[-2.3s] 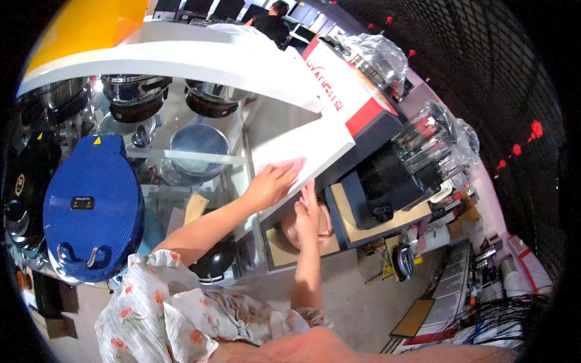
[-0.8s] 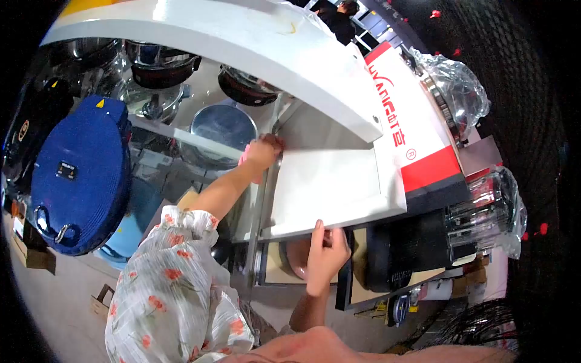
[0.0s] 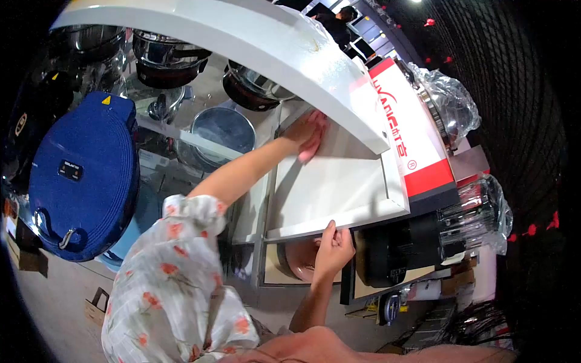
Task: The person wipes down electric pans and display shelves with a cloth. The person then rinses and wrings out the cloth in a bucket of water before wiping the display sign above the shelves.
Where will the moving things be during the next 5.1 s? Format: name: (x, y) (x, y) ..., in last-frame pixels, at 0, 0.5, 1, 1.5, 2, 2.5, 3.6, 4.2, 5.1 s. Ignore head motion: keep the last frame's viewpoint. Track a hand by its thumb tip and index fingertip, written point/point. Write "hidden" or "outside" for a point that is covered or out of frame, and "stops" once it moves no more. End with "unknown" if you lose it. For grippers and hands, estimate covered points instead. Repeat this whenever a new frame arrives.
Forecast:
pink cloth: (312, 136) (344, 190) (325, 125) (280, 155) (320, 190) (337, 140) (282, 185) (315, 207) (291, 247)
left hand: (313, 128)/(321, 122) (341, 215)/(357, 196) (344, 118)/(344, 111) (293, 161)/(292, 151) (328, 194)/(331, 186) (354, 136)/(356, 129) (290, 196)/(292, 189) (323, 229)/(337, 205) (298, 252)/(309, 241)
right hand: (330, 225)/(330, 228) (332, 225)/(334, 223) (332, 226)/(333, 231) (331, 224)/(332, 230) (333, 226)/(335, 223) (331, 224)/(333, 224) (331, 224)/(332, 225) (345, 265)/(350, 238) (289, 240)/(295, 233)

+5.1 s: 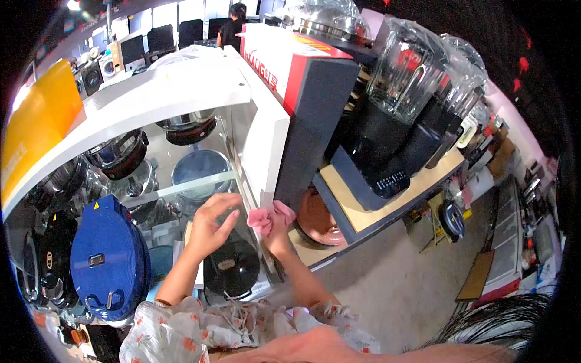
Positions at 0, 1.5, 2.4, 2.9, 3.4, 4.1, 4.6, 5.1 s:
pink cloth: (270, 219) (298, 180) (274, 220) (275, 250) (271, 248) (290, 234) (266, 247) (270, 261)
left hand: (236, 215)/(239, 201) (215, 241)/(218, 231) (214, 257)/(216, 248) (230, 261)/(233, 254) (244, 257)/(247, 253) stops
right hand: (262, 214)/(266, 206) (290, 186)/(299, 173) (272, 224)/(278, 210) (278, 243)/(272, 238) (277, 239)/(277, 241) (300, 231)/(297, 226) (275, 244)/(270, 241) (274, 251)/(273, 252)

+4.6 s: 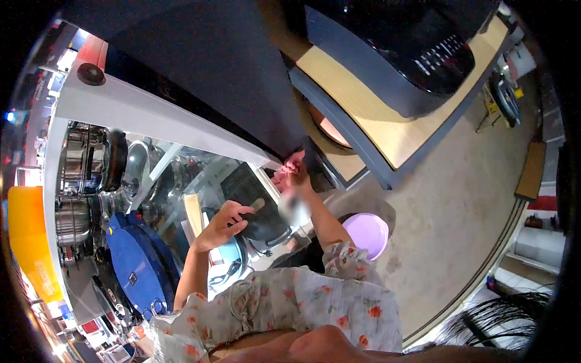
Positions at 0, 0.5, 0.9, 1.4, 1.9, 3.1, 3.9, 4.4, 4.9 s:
pink cloth: (289, 173) (306, 180) (295, 179) (274, 171) (250, 159) (186, 42) (288, 140) (312, 185) (280, 201)
left hand: (246, 225)/(251, 212) (247, 227)/(253, 211) (247, 228)/(252, 213) (247, 229)/(252, 214) (249, 229)/(253, 215) (248, 228)/(252, 214) (248, 226)/(251, 215) (247, 225)/(251, 214) (257, 234)/(255, 204)
right hand: (299, 166)/(292, 164) (308, 166)/(306, 168) (292, 179)/(287, 173) (272, 165)/(271, 153) (247, 173)/(246, 157) (176, 102)/(165, 59) (277, 148)/(281, 141) (339, 170)/(317, 161) (287, 191)/(283, 173)

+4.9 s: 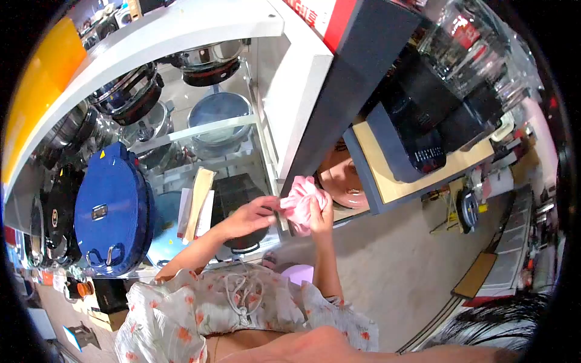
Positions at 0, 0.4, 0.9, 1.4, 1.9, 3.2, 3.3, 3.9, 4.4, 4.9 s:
pink cloth: (302, 202) (295, 206) (256, 232) (270, 288) (306, 321) (296, 283) (296, 284) (302, 287) (299, 287) (305, 285)
left hand: (273, 220)/(277, 200) (278, 223)/(277, 201) (227, 247)/(242, 230) (241, 265)/(252, 259) (294, 293)/(297, 292) (294, 279)/(298, 276) (293, 279)/(296, 277) (304, 283)/(302, 285) stops
right hand: (313, 197)/(312, 186) (319, 198)/(302, 185) (274, 212)/(263, 196) (308, 318)/(309, 307) (321, 338)/(323, 334) (290, 293)/(296, 291) (294, 293)/(299, 291) (299, 288)/(301, 287) stops

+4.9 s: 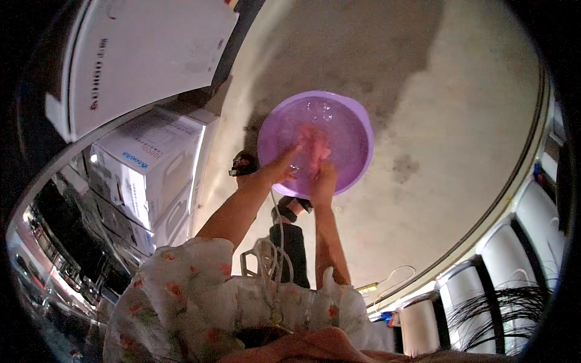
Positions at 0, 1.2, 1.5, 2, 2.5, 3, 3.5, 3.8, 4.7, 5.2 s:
pink cloth: (314, 149) (336, 238) (331, 308) outside outside outside hidden hidden hidden hidden
left hand: (302, 145)/(305, 147) (326, 267)/(331, 243) (319, 326)/(322, 313) outside outside/(320, 350) unknown
right hand: (314, 171)/(315, 164) (331, 237)/(336, 227) (339, 273)/(347, 255) unknown

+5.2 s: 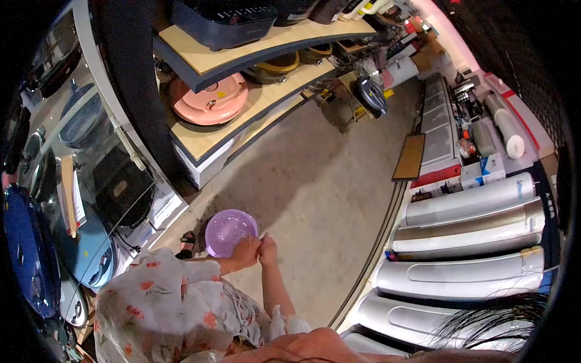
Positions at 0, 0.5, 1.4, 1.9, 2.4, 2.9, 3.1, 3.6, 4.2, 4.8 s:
pink cloth: (273, 256) (287, 261) (288, 260) (289, 260) (270, 258) (277, 253) (279, 252) (285, 248) (255, 277) (194, 293)
left hand: (263, 250)/(259, 243) (283, 249)/(292, 258) (269, 255)/(264, 256) (290, 248)/(298, 257) (279, 261)/(277, 259) (274, 255)/(268, 250) (275, 255)/(270, 251) (282, 257)/(280, 256) (263, 280)/(261, 278) (188, 284)/(195, 283)
right hand: (263, 235)/(258, 242) (313, 237)/(299, 235) (262, 224)/(263, 230) (317, 242)/(303, 237) (276, 223)/(277, 239) (266, 222)/(266, 232) (267, 221)/(268, 232) (291, 236)/(282, 231) (257, 273)/(251, 266) (199, 298)/(202, 289)

